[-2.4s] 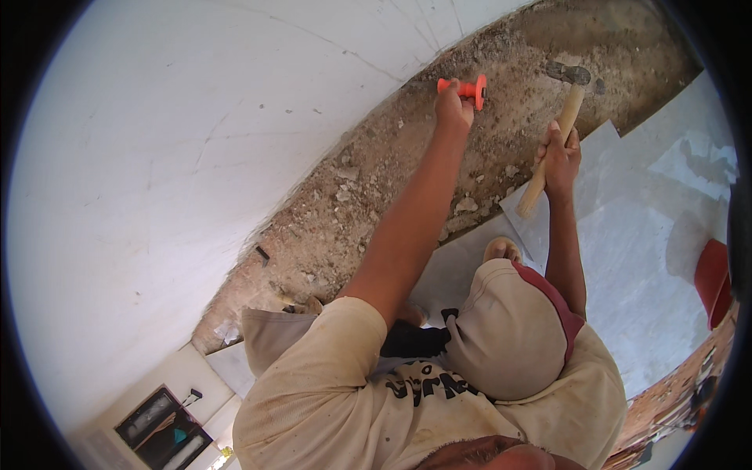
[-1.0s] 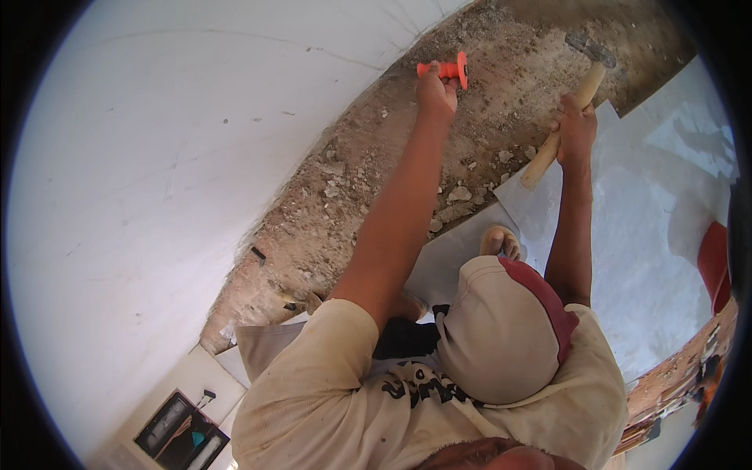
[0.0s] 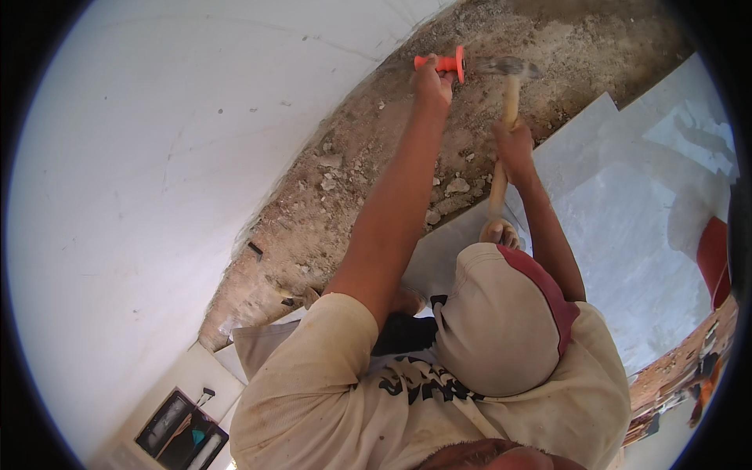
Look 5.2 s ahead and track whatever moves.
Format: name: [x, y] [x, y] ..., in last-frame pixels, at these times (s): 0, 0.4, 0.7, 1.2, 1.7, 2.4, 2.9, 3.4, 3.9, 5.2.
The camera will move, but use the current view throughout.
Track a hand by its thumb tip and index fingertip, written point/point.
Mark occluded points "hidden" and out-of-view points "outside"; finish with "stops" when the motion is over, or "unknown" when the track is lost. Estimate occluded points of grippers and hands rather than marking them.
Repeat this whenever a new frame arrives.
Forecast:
chisel with orange grip and guard: [442, 63] [442, 64] [438, 70] [434, 81] [411, 113] [409, 118] [401, 96] [406, 111] [405, 109] [398, 101]
hammer with wooden handle: [511, 107] [537, 110] [551, 104] [517, 122] [515, 111] [580, 266] [491, 186] [485, 211] [467, 167] [455, 154]
left hand: [427, 58]/[431, 59] [424, 57]/[429, 57] [423, 59]/[428, 59] [420, 74]/[424, 73] [404, 99]/[406, 97] [389, 109]/[403, 104] [382, 90]/[399, 86] stops
right hand: [504, 122]/[508, 123] [507, 118]/[511, 120] [527, 111]/[530, 113] [504, 142]/[507, 138] [512, 142]/[515, 134] [579, 297]/[596, 267] [518, 197]/[508, 167] [505, 213]/[494, 190] [488, 179]/[481, 152] [476, 170]/[476, 141]

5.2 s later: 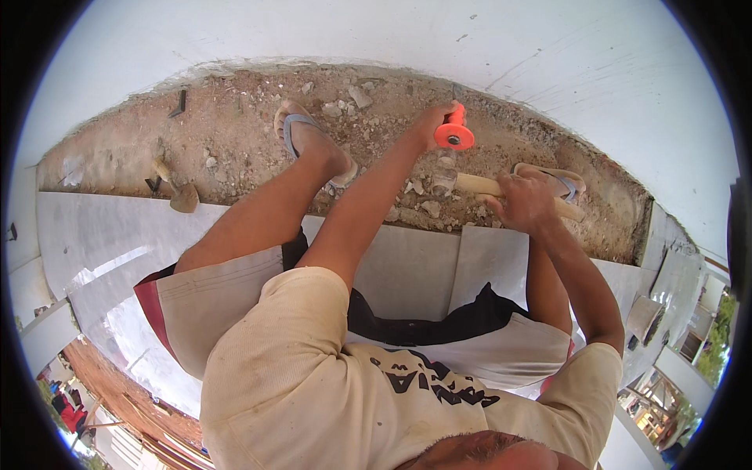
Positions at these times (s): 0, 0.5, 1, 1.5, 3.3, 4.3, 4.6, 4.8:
chisel with orange grip and guard: [455, 121] [456, 124] [457, 121] [463, 119] [452, 122] [441, 128] stops
hammer with wooden handle: [483, 186] [470, 212] [456, 236] [470, 236] [495, 225] [439, 246] [467, 186] [433, 267]
left hand: [456, 108]/[464, 119] [457, 103]/[464, 114] [455, 104]/[462, 113] [456, 99]/[464, 107] [447, 102]/[455, 110] stops
right hand: [488, 207]/[506, 191] [478, 233]/[495, 211] [472, 240]/[489, 217] [482, 242]/[499, 215] [489, 240]/[500, 247] [450, 255]/[463, 235] [469, 210]/[485, 194] [449, 263]/[460, 237]

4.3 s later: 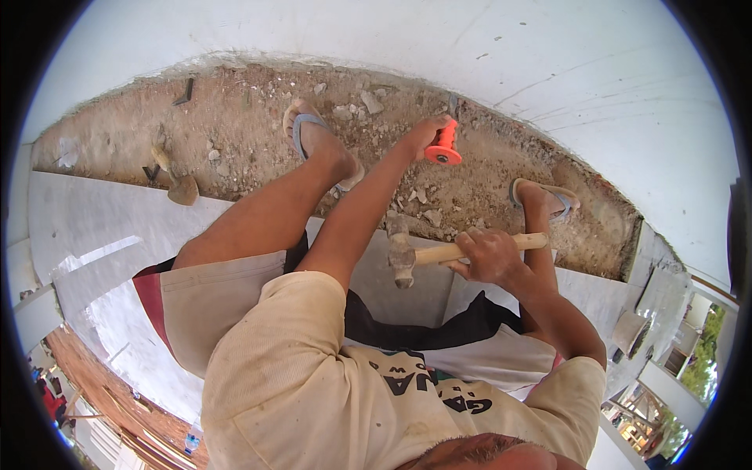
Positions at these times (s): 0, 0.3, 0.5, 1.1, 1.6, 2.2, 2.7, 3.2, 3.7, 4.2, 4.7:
chisel with orange grip and guard: [448, 137] [450, 134] [451, 135] [451, 132] [461, 126] [454, 123] [462, 121] [463, 119] [474, 96] [463, 148] [440, 129]
hammer with wooden handle: [443, 253] [472, 195] [436, 272] [467, 211] [486, 185] [478, 188] [490, 191] [494, 195] [496, 250] [498, 251] [490, 250]
left hand: [450, 117]/[455, 127] [452, 117]/[459, 126] [450, 113]/[457, 124] [451, 113]/[459, 122] [452, 106]/[460, 115] [451, 101]/[458, 111] [455, 100]/[462, 108] [454, 99]/[461, 106] [463, 90]/[467, 89] [455, 126]/[459, 135] [436, 107]/[445, 118]
right hand: [453, 262]/[466, 243] [473, 219]/[489, 205] [452, 269]/[464, 245] [472, 230]/[487, 210] [477, 212]/[498, 198] [480, 203]/[503, 188] [489, 206]/[507, 195] [493, 208]/[513, 201] [494, 263]/[496, 279] [496, 264]/[486, 277] [486, 263]/[481, 276]

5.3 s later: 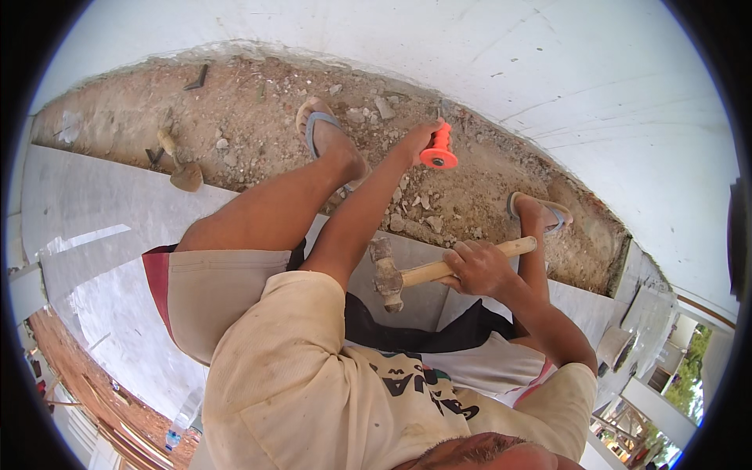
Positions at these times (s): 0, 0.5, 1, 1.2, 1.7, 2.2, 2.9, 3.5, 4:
chisel with orange grip and guard: [442, 141] [442, 138] [441, 138] [442, 131] [441, 135] [442, 130] [441, 134] [439, 132] [447, 127]
hammer with wooden handle: [430, 271] [427, 269] [430, 272] [473, 195] [469, 200] [468, 195] [435, 268] [471, 189] [476, 183]
right hand: [449, 275]/[457, 253] [443, 263]/[457, 241] [447, 269]/[458, 246] [472, 211]/[490, 199] [469, 224]/[484, 209] [466, 218]/[485, 204] [447, 272]/[457, 245] [469, 218]/[486, 203] [476, 197]/[492, 192]

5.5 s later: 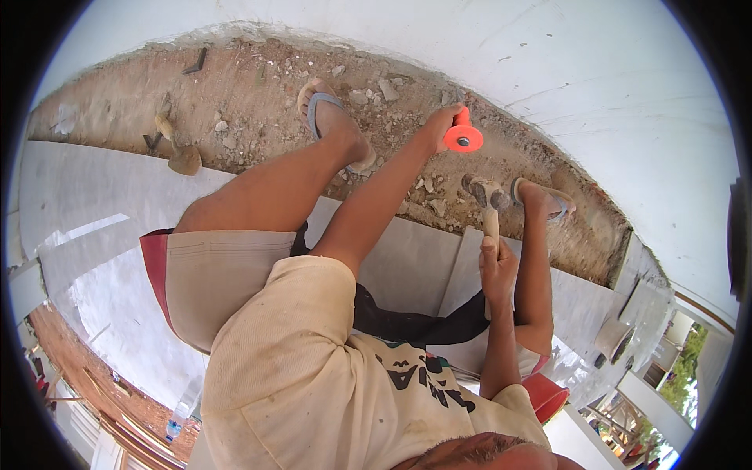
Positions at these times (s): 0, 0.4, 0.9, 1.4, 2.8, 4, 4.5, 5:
chisel with orange grip and guard: [462, 126] [451, 139] [441, 147] [432, 143] [448, 129] [453, 124] [449, 126] [447, 129]
hammer with wooden handle: [491, 227] [492, 232] [526, 246] [534, 260] [432, 256] [476, 182] [435, 248] [462, 196]
left hand: [459, 104]/[465, 113] [448, 118]/[453, 126] [437, 127]/[443, 133] [431, 123]/[436, 131] [451, 109]/[456, 118] stops
right hand: [487, 239]/[485, 258] [488, 245]/[479, 256] [512, 259]/[500, 268] [520, 272]/[507, 280] [455, 261]/[458, 237] [483, 198]/[495, 185] [451, 261]/[462, 239] [469, 215]/[481, 197]

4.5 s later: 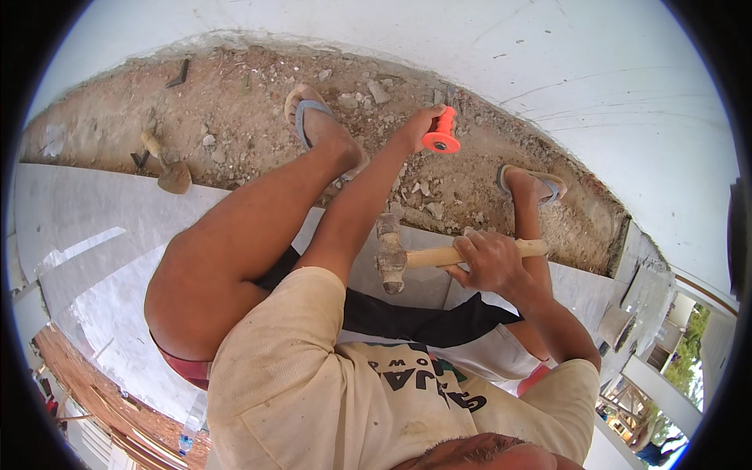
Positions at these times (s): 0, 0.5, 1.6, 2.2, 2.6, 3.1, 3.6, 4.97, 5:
chisel with orange grip and guard: [444, 126] [442, 129] [446, 125] [451, 120] [450, 120] [462, 132] stops
hammer with wooden handle: [436, 256] [461, 200] [444, 242] [481, 181] [477, 185] [479, 222] [466, 245] [493, 211] [488, 219]
left hand: [444, 105]/[452, 114] [443, 106]/[451, 117] [444, 103]/[452, 114] [449, 101]/[457, 111] [446, 99]/[454, 108] [462, 110]/[469, 121] stops
right hand: [453, 268]/[463, 245] [469, 219]/[480, 200] [462, 239]/[471, 218] [482, 206]/[494, 192] [481, 208]/[493, 191] [480, 236]/[496, 223] [479, 252]/[492, 233] [499, 221]/[514, 208] [496, 227]/[511, 212]

